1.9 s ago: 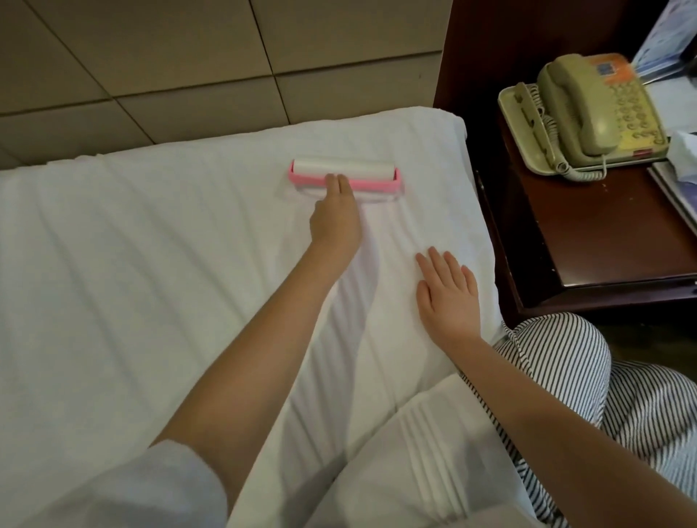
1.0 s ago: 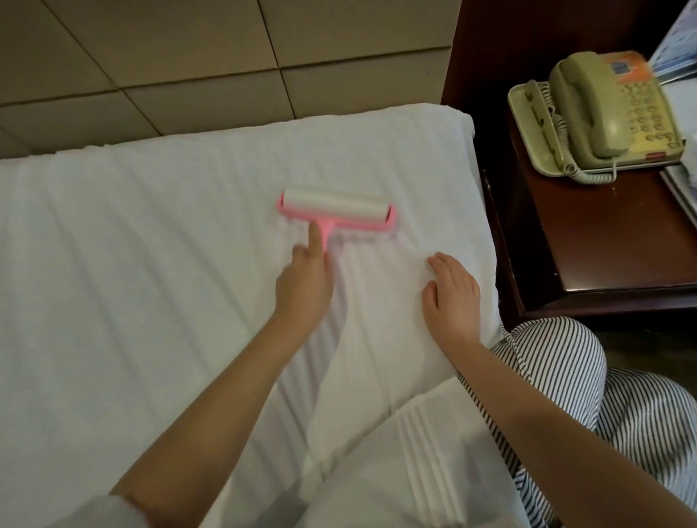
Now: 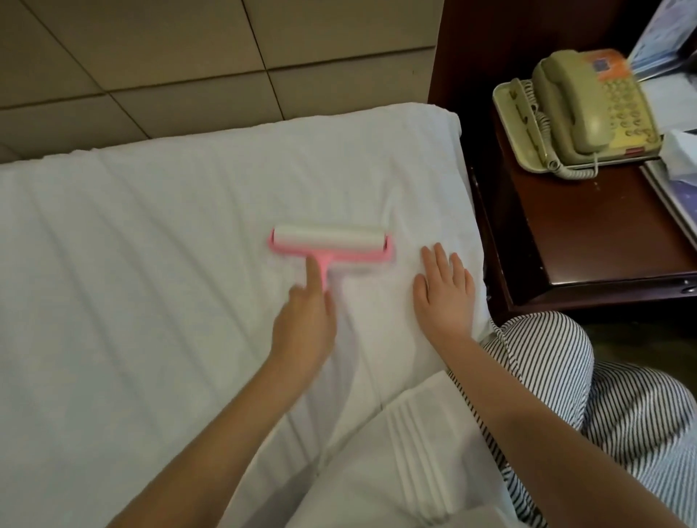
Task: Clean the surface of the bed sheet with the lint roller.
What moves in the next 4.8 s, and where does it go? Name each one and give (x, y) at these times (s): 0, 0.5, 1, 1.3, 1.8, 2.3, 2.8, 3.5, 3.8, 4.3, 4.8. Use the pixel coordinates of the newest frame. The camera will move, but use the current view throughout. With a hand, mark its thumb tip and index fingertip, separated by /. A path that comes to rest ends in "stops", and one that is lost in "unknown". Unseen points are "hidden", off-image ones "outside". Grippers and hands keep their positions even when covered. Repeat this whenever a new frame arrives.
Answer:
pink lint roller with wide T-shaped frame: (330, 247) (344, 216) (353, 181) (383, 287) (412, 242) (420, 206) (413, 229) (341, 197) (326, 285) (331, 286) (351, 213)
left hand: (330, 299)/(311, 256) (343, 249)/(324, 213) (357, 211)/(339, 177) (368, 323)/(362, 273) (407, 279)/(402, 233) (421, 241)/(415, 200) (398, 263)/(397, 222) (335, 226)/(326, 192) (321, 326)/(310, 279) (328, 331)/(316, 282) (349, 247)/(336, 211)
right hand: (422, 275)/(426, 247) (439, 276)/(449, 251) (468, 273)/(490, 274) (480, 277)/(485, 285) (504, 274)/(501, 285) (510, 280)/(501, 285) (492, 286)/(492, 272) (435, 284)/(436, 255) (435, 283)/(437, 250) (436, 283)/(440, 250) (442, 279)/(447, 253)

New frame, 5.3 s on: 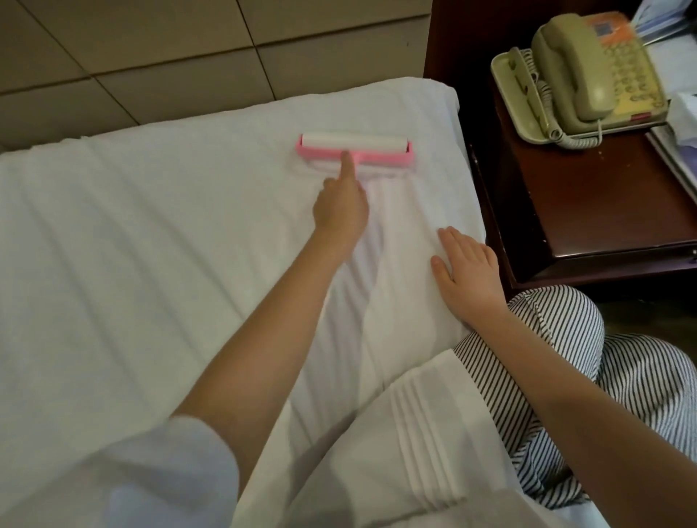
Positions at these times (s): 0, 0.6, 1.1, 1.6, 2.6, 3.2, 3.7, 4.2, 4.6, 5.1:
pink lint roller with wide T-shaped frame: (355, 151) (315, 204) (323, 254) (337, 228) (362, 161) (369, 166) (373, 178) (379, 210) (375, 269) (343, 207)
left hand: (354, 183)/(344, 151) (303, 236)/(295, 195) (324, 292)/(309, 249) (336, 269)/(319, 224) (374, 204)/(353, 157) (381, 207)/(361, 164) (381, 221)/(364, 175) (384, 259)/(366, 209) (373, 311)/(360, 261) (332, 241)/(329, 194)
right hand: (435, 254)/(441, 227) (435, 254)/(442, 225) (440, 253)/(443, 228) (442, 255)/(445, 234) (457, 271)/(458, 254) (458, 272)/(460, 254) (447, 281)/(456, 252) (445, 282)/(455, 253) (449, 274)/(460, 249) (439, 263)/(449, 232)

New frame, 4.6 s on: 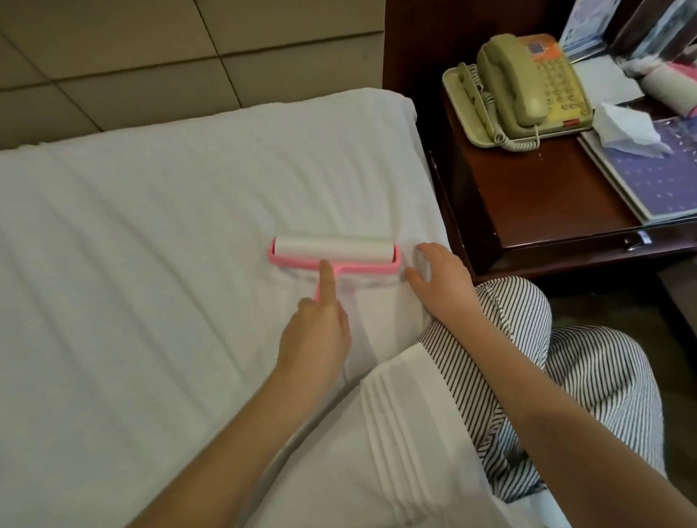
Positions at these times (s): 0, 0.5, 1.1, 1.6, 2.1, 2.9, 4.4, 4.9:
pink lint roller with wide T-shaped frame: (334, 258) (301, 199) (272, 163) (272, 195) (250, 275) (261, 232) (278, 190) (281, 223)
left hand: (334, 299)/(320, 251) (291, 230)/(288, 187) (271, 181)/(263, 153) (268, 223)/(256, 191) (246, 306)/(239, 265) (258, 261)/(247, 224) (281, 223)/(266, 185) (277, 253)/(261, 215)
right hand: (407, 265)/(418, 242) (397, 254)/(406, 226) (361, 262)/(365, 233) (368, 262)/(371, 233) (370, 263)/(373, 233) (376, 262)/(379, 232) (392, 261)/(402, 230) (378, 268)/(378, 227)

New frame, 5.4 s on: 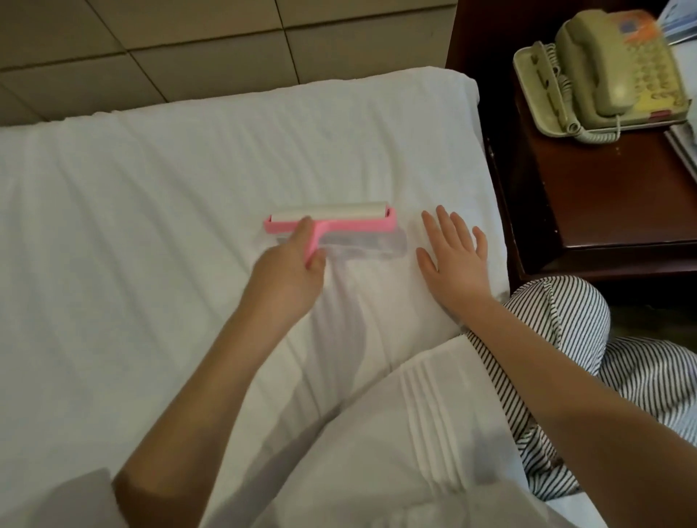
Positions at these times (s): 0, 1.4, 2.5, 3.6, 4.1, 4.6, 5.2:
pink lint roller with wide T-shaped frame: (329, 221) (293, 138) (303, 113) (340, 151) (347, 115) (354, 126) (359, 218)
left hand: (318, 248)/(310, 212) (290, 151)/(283, 128) (305, 128)/(297, 103) (348, 185)/(334, 146) (351, 145)/(339, 108) (356, 163)/(343, 125) (360, 263)/(353, 213)
right hand: (423, 246)/(428, 208) (390, 137)/(401, 111) (381, 150)/(386, 139) (418, 181)/(417, 169) (446, 209)/(457, 189) (482, 209)/(488, 229) (489, 217)/(491, 232)

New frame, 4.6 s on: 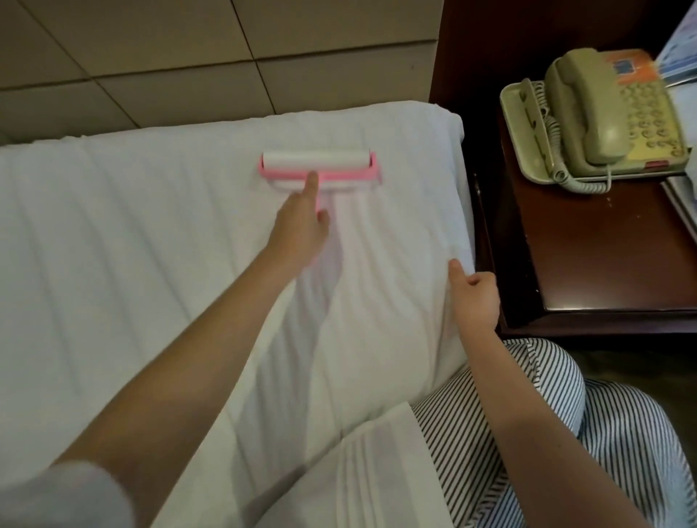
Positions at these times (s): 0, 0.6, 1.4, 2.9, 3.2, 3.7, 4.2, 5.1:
pink lint roller with wide T-shaped frame: (318, 169) (312, 276) (329, 261) (376, 331) (424, 238) (400, 275) (224, 316) (249, 286)
left hand: (319, 207)/(306, 167) (311, 326)/(306, 270) (330, 307)/(322, 252) (350, 388)/(360, 331) (406, 275)/(402, 226) (369, 321)/(366, 268) (214, 383)/(207, 332) (240, 346)/(226, 307)
right hand: (457, 260)/(464, 281) (463, 271)/(465, 287) (466, 306)/(476, 303) (489, 332)/(501, 319) (491, 332)/(500, 322) (481, 318)/(480, 320) (449, 316)/(448, 320) (398, 337)/(398, 296)

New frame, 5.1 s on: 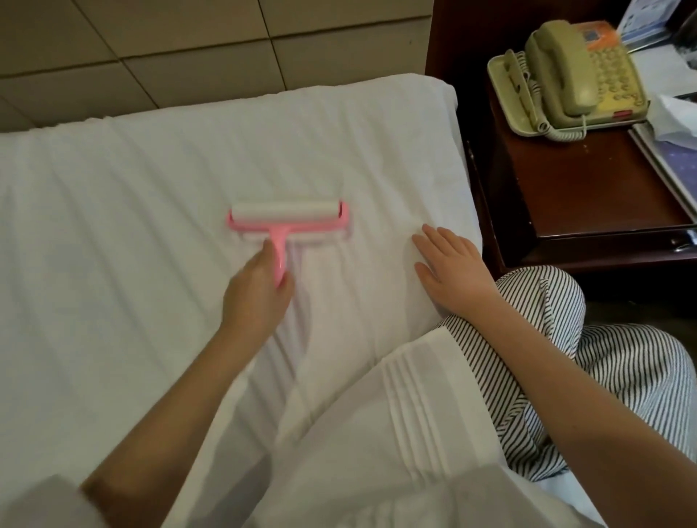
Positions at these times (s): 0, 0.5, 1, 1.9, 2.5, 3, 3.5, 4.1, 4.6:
pink lint roller with wide T-shaped frame: (286, 220) (277, 310) (292, 244) (301, 199) (302, 200) (299, 256) (260, 202) (275, 250) (284, 187)
left hand: (282, 272)/(267, 241) (276, 388)/(266, 346) (289, 317)/(275, 272) (293, 253)/(283, 218) (288, 238)/(288, 222) (289, 313)/(278, 266) (246, 262)/(249, 219) (261, 325)/(265, 283) (277, 228)/(279, 200)
right hand: (416, 260)/(413, 228) (415, 254)/(416, 239) (389, 265)/(391, 256) (387, 258)/(390, 226) (387, 257)/(391, 225) (388, 254)/(391, 223) (372, 252)/(371, 229) (358, 257)/(361, 231) (361, 261)/(365, 237)

